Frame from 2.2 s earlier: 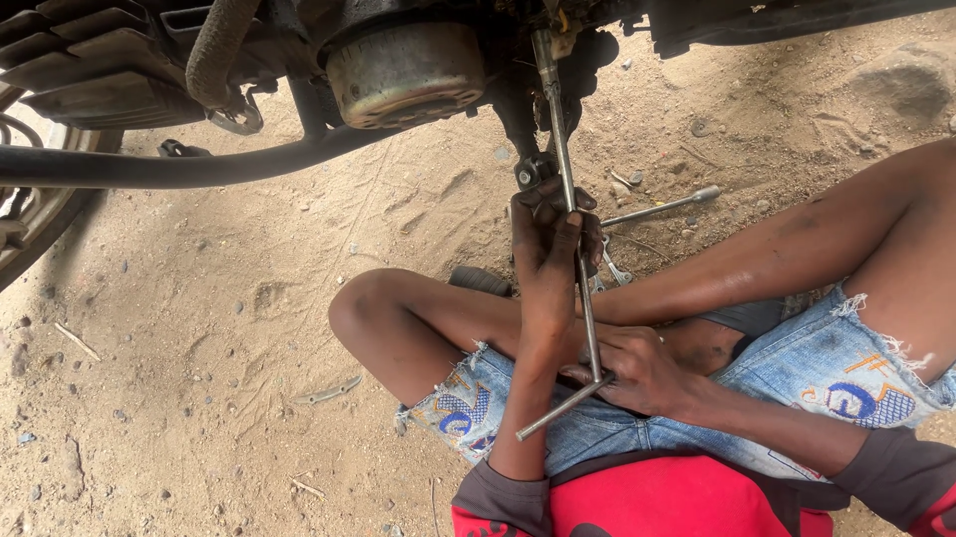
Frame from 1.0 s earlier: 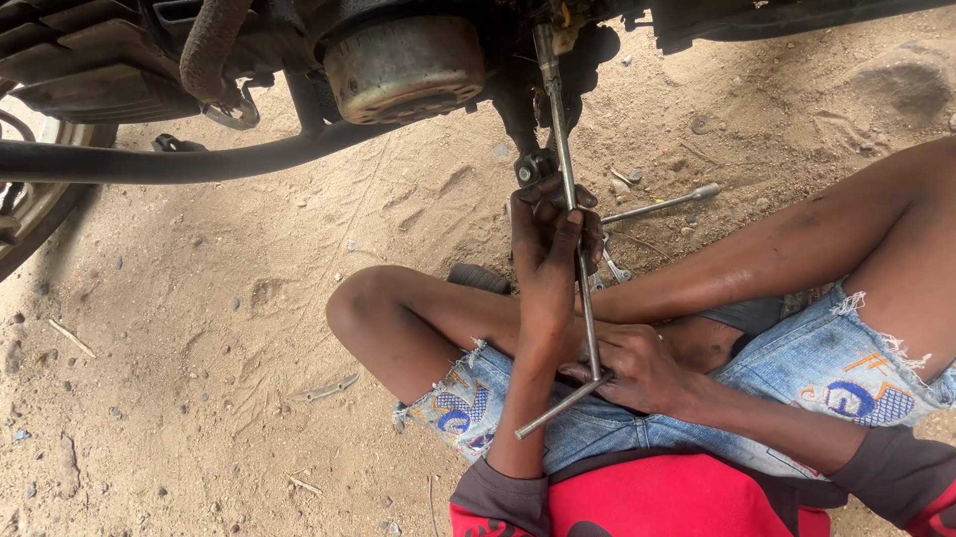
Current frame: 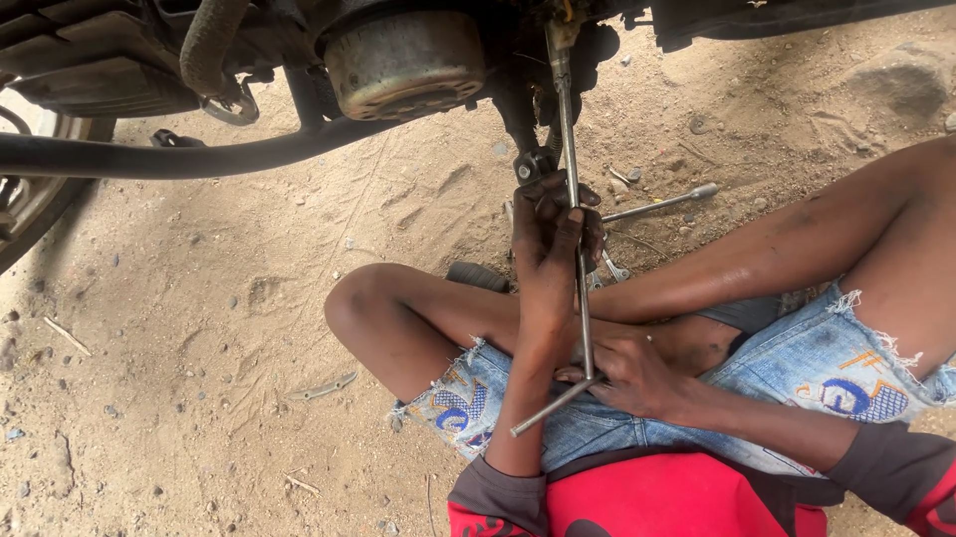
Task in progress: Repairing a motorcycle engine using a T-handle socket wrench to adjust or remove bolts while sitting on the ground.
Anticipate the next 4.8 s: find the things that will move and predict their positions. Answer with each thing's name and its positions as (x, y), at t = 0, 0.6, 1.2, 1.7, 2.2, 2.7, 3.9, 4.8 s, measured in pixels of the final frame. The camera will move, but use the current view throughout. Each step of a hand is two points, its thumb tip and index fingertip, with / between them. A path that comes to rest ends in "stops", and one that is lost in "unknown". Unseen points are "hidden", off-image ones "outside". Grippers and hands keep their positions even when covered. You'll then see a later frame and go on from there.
left hand: (576, 210)/(562, 181) (571, 211)/(558, 180) (572, 209)/(561, 172) (569, 210)/(559, 176) (572, 209)/(558, 171) (583, 206)/(564, 165) (680, 466)/(713, 428) (657, 468)/(660, 443)
right hand: (573, 383)/(569, 367) (573, 367)/(587, 357) (572, 362)/(582, 352) (569, 363)/(577, 347) (558, 363)/(565, 353) (585, 370)/(578, 372) (549, 388)/(559, 373) (536, 408)/(538, 389)

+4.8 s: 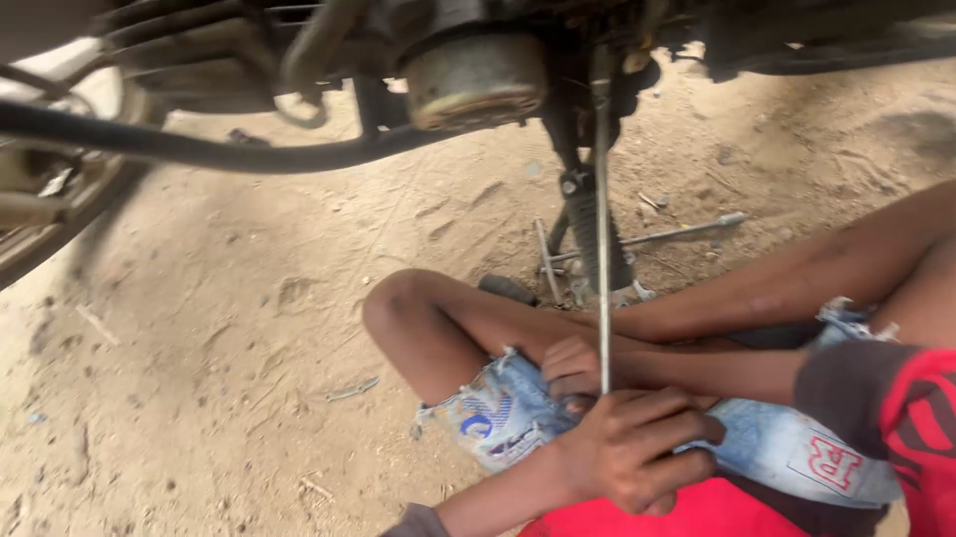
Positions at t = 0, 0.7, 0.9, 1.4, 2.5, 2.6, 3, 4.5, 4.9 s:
long steel T-handle socket wrench: (603, 246) (576, 231) (581, 238) (574, 245) (583, 242) (584, 253) (577, 271) (614, 242) (655, 224)
left hand: (681, 486)/(685, 460) (599, 420)/(559, 418) (575, 404)/(516, 402) (493, 386)/(492, 387) (493, 370)/(494, 371) (508, 402)/(517, 395) (561, 359)/(583, 351) (607, 206)/(612, 191) (648, 185)/(644, 162)
right hand: (554, 425)/(554, 408) (563, 422)/(558, 407) (580, 416)/(568, 397) (583, 399)/(582, 388) (583, 410)/(592, 387) (595, 420)/(602, 400) (608, 420)/(622, 407) (629, 392)/(641, 337) (680, 374)/(642, 326)

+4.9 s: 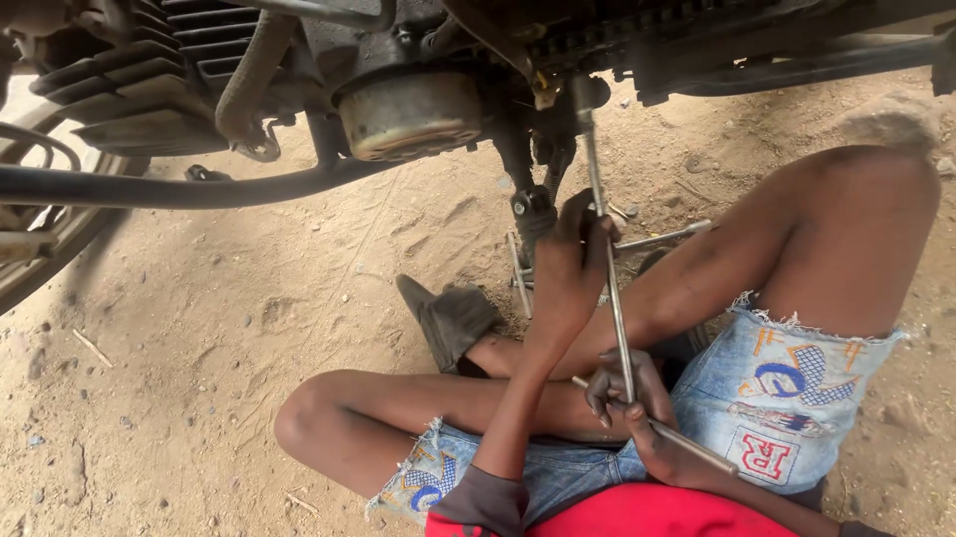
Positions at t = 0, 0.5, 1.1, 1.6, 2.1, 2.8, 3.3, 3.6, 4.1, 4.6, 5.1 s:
left hand: (601, 220)/(598, 195) (588, 217)/(585, 191) (596, 219)/(583, 187) (592, 213)/(588, 192) (592, 212)/(585, 185) (612, 283)/(598, 249) (672, 397)/(632, 374) (657, 386)/(628, 376) (644, 380)/(621, 377) (641, 380)/(625, 378) (643, 387)/(621, 372)
right hand: (631, 407)/(602, 354) (599, 391)/(602, 352) (636, 353)/(607, 383) (638, 353)/(613, 391) (637, 358)/(626, 395) (653, 370)/(636, 407) (651, 393)/(632, 408) (658, 386)/(638, 406) (654, 382)/(633, 389) (651, 375)/(628, 388) (643, 377)/(630, 390)

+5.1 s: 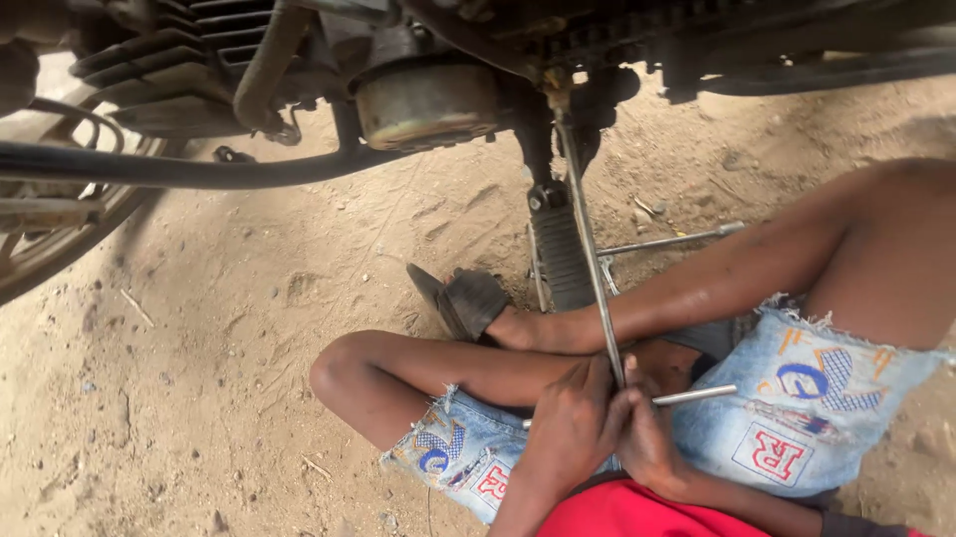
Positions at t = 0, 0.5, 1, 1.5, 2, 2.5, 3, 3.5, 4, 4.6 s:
long steel T-handle socket wrench: (593, 263) (603, 259) (582, 258) (593, 252) (570, 269) (645, 279) (603, 275) (611, 258) (614, 255) (628, 251)
left hand: (631, 393)/(610, 375) (614, 422)/(601, 408) (600, 426)/(578, 417) (570, 423)/(571, 414) (592, 410)/(596, 400) (614, 422)/(623, 403) (601, 331)/(625, 316) (610, 305)/(622, 287) (613, 307)/(620, 292) (593, 444)/(602, 419)
right hand: (642, 380)/(627, 392) (679, 392)/(637, 338) (653, 310)/(584, 324) (635, 350)/(630, 370) (576, 381)/(590, 385) (616, 370)/(631, 387) (611, 371)/(610, 391) (626, 354)/(610, 363) (636, 337)/(642, 376) (657, 323)/(663, 365)

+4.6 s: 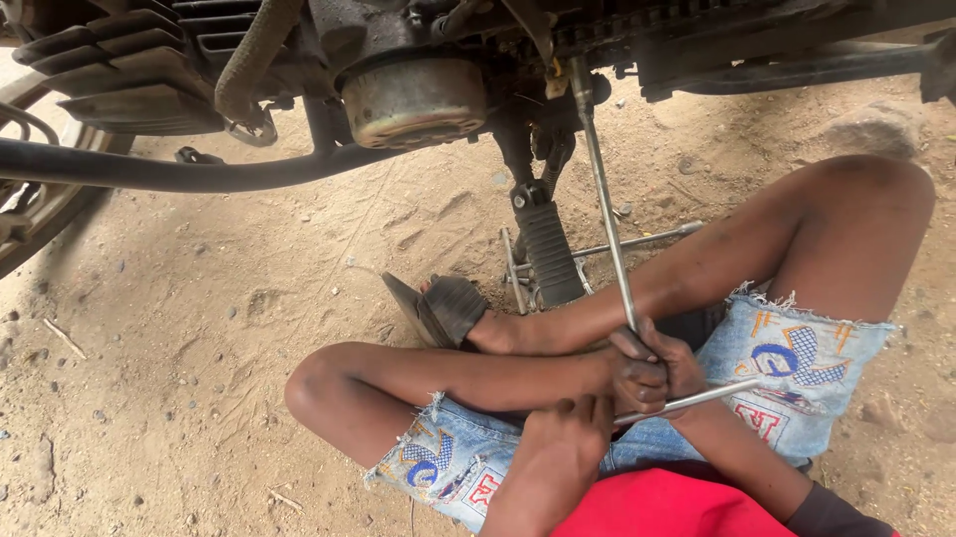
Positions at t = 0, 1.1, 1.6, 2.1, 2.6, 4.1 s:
long steel T-handle socket wrench: (615, 251) (623, 258) (633, 284) (605, 275) (591, 270) (560, 272)
left hand: (592, 440)/(599, 414) (601, 447)/(607, 435) (600, 423)/(619, 404) (594, 417)/(598, 359) (608, 444)/(615, 440) (601, 414)/(606, 387)
right hand: (648, 317)/(654, 357) (646, 322)/(660, 360) (626, 331)/(640, 365) (619, 360)/(629, 392) (617, 341)/(630, 373) (579, 333)/(566, 343)

